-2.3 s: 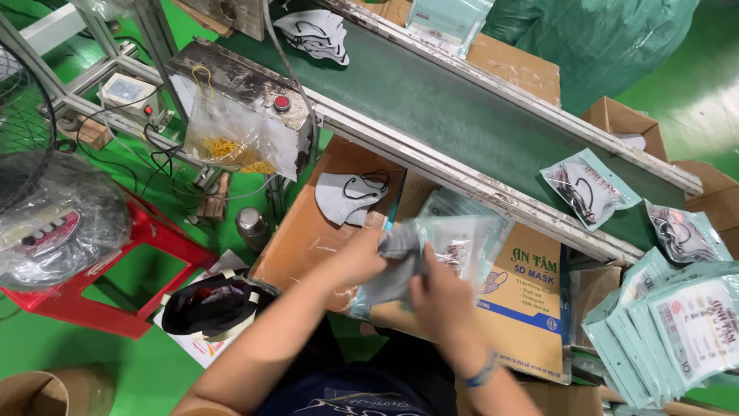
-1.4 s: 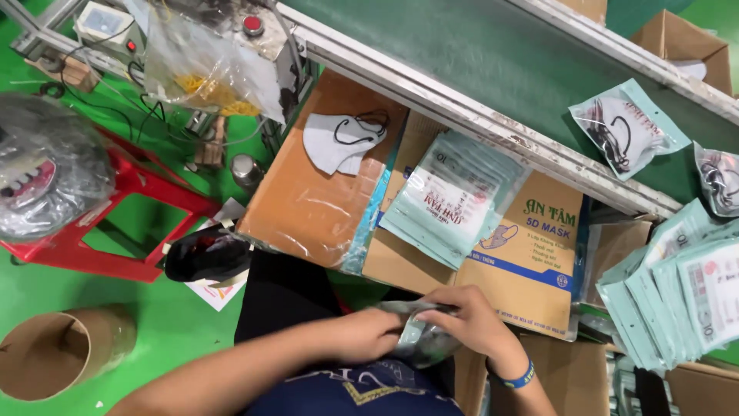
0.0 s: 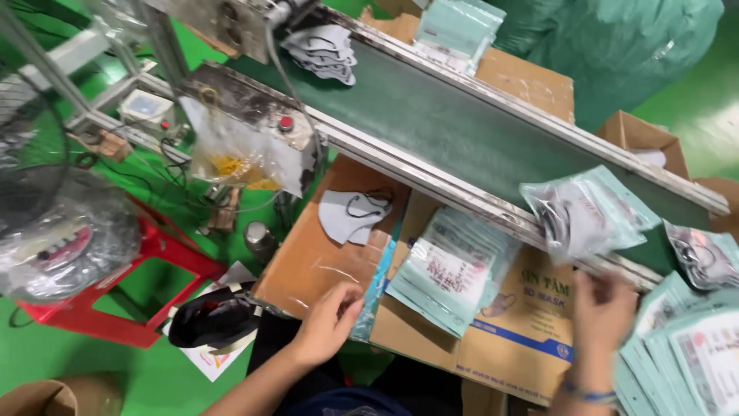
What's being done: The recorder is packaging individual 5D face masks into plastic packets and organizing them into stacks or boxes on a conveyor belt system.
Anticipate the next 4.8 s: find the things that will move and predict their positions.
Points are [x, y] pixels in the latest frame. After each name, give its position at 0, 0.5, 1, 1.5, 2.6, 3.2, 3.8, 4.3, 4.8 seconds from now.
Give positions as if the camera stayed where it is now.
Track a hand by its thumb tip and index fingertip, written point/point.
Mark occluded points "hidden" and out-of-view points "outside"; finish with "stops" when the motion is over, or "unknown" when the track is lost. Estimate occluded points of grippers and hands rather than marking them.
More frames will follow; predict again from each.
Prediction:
stack of grey face masks: [321, 53] [321, 53] [321, 53] [382, 108] [381, 299] [361, 284] [358, 306] [363, 308] [384, 320]
left hand: [359, 305]/[359, 294] [415, 308]/[399, 269] [418, 219]/[428, 171] [384, 130]/[397, 118] [369, 321]/[370, 282] [356, 298]/[365, 275] [358, 318]/[361, 270] [348, 288]/[361, 269] [360, 344]/[366, 312]
right hand: [577, 274]/[604, 272] [486, 327]/[498, 307] [502, 333]/[513, 317] [471, 369]/[482, 352] [401, 317]/[411, 284] [404, 283]/[402, 265] [362, 314]/[366, 296] [373, 312]/[372, 288] [383, 341]/[381, 316]

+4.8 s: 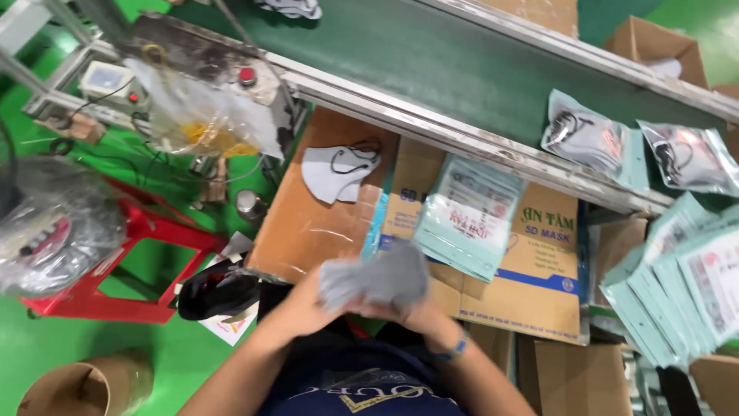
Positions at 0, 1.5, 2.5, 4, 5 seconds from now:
teal plastic mask packet: [464, 222] [479, 248] [400, 333] [589, 132] [589, 132]
stack of grey face masks: [376, 278] [393, 247] [420, 335] hidden hidden
stack of grey face masks: [292, 8] [292, 8] hidden [382, 28] [420, 200]
left hand: [357, 304]/[361, 272] [408, 248]/[408, 234] [427, 359]/[432, 344] [384, 109]/[394, 52] [416, 235]/[397, 175]
right hand: [381, 299]/[377, 274] [407, 270]/[417, 234] [418, 343]/[414, 282] [500, 275]/[513, 264] [420, 249]/[436, 217]

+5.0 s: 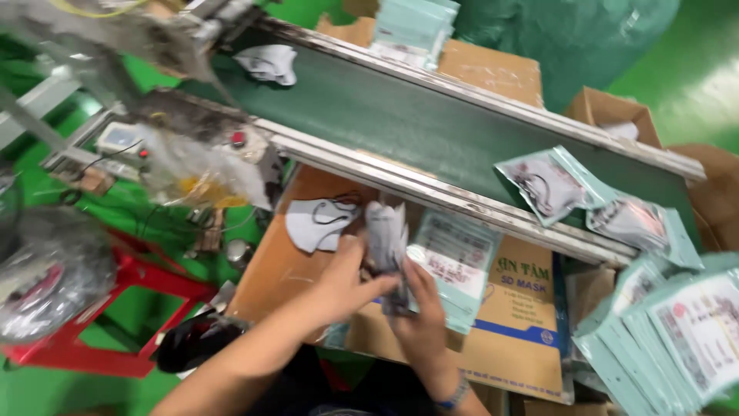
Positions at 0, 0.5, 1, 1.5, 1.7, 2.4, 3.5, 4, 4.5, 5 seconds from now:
teal plastic mask packet: hidden hidden hidden hidden hidden [444, 268] [451, 264] [447, 260] [438, 303] [430, 282]
stack of grey face masks: [388, 252] [326, 301] [314, 305] [320, 302] [324, 313] [363, 324] [416, 354] [417, 366] [381, 308] [420, 285]
left hand: [390, 285]/[373, 224] [319, 334]/[313, 224] [314, 315]/[318, 272] [327, 308]/[322, 272] [333, 301]/[334, 279] [340, 345]/[355, 303] [423, 353]/[424, 324] [432, 362]/[429, 331] [390, 295]/[404, 281] [407, 294]/[415, 292]
right hand: [397, 298]/[411, 266] [354, 309]/[369, 271] [344, 327]/[350, 274] [342, 319]/[344, 295] [334, 338]/[343, 287] [374, 364]/[375, 328] [451, 299]/[452, 292] [452, 296]/[454, 277] [462, 291]/[448, 283] [382, 323]/[387, 285]

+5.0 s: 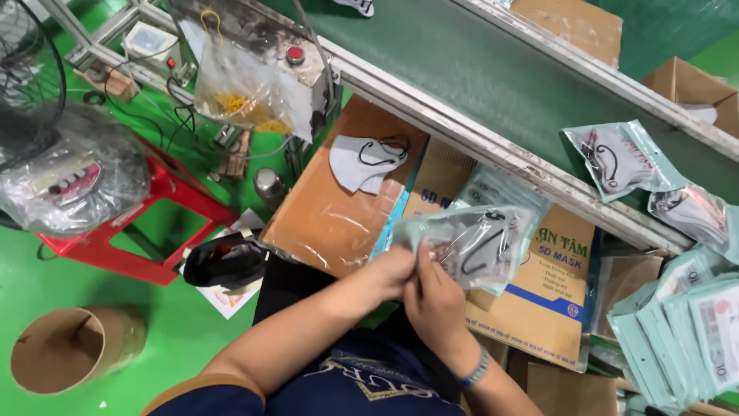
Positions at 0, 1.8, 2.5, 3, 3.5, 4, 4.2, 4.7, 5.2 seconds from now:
teal plastic mask packet: [473, 245] [577, 154] stops
stack of grey face masks: hidden [404, 51] [445, 227] [373, 236] [371, 240] [370, 252] [375, 245] [371, 245] [369, 243]
left hand: [436, 256]/[443, 256] [415, 70]/[434, 60] [420, 221]/[423, 155] [359, 268]/[365, 206] [358, 264]/[358, 217] [364, 265]/[366, 221] [369, 264]/[366, 223] [358, 251]/[362, 227] [357, 258]/[362, 213]

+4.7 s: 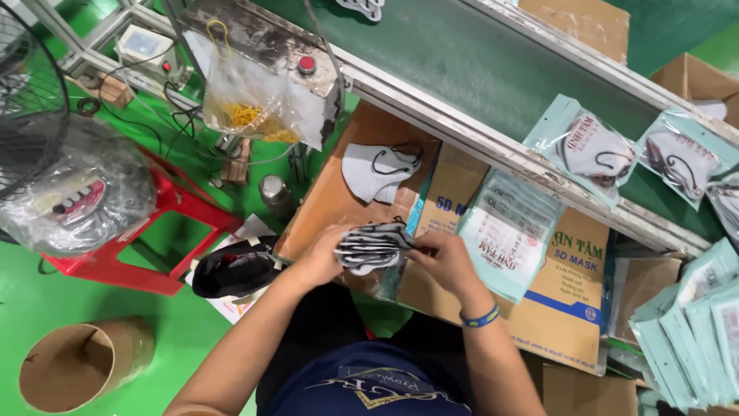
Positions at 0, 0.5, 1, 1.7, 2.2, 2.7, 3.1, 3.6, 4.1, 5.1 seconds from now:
teal plastic mask packet: hidden hidden hidden [503, 238] [496, 241] [502, 239] [485, 304] [512, 255] [484, 233] [453, 341]
stack of grey face masks: [373, 247] [371, 246] [374, 274] [410, 257] [443, 336] [450, 343] [452, 287] [424, 265] [418, 255] [451, 344]
left hand: [360, 254]/[363, 229] [358, 262]/[363, 216] [368, 267]/[369, 234] [395, 286]/[399, 254] [418, 316]/[444, 303] [443, 320]/[446, 306] [436, 280]/[463, 266] [432, 264]/[434, 250] [413, 254]/[412, 244] [430, 341]/[435, 333]
right hand: [410, 257]/[411, 244] [373, 268]/[381, 224] [383, 274]/[389, 254] [397, 283]/[399, 252] [473, 288]/[475, 271] [479, 270]/[476, 251] [498, 277]/[483, 268] [447, 276]/[454, 244] [443, 257]/[450, 230] [444, 328]/[442, 305]

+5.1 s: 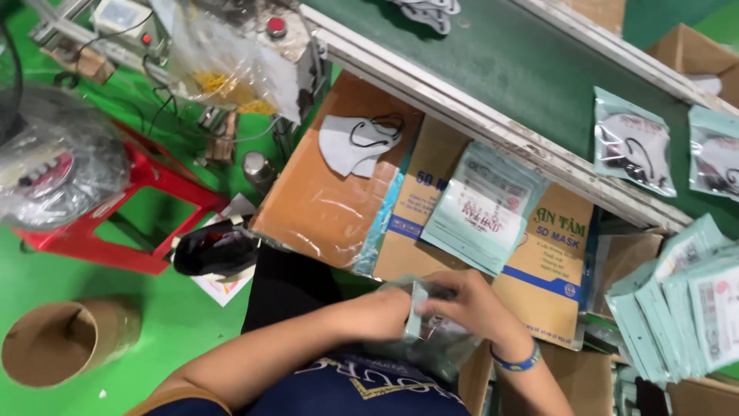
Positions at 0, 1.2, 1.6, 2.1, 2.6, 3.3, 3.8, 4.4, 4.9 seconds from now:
teal plastic mask packet: [433, 324] [644, 138] stops
stack of grey face masks: [427, 13] outside [413, 12] [481, 184] [358, 238] [364, 246] [411, 247] [429, 312] [431, 316]
left hand: [413, 324]/[418, 316] [422, 68]/[467, 14] [417, 36]/[437, 21] [429, 199]/[436, 138] [341, 238]/[349, 197] [357, 248]/[367, 214] [384, 272]/[390, 246] [418, 311]/[426, 285] [415, 295]/[428, 282]
right hand: [424, 311]/[423, 288] [701, 183]/outside [561, 216]/[577, 199] [454, 216]/[465, 202] [369, 257]/[380, 212] [373, 281]/[382, 239] [395, 266]/[410, 236] [459, 266]/[463, 250] [467, 236]/[461, 227]

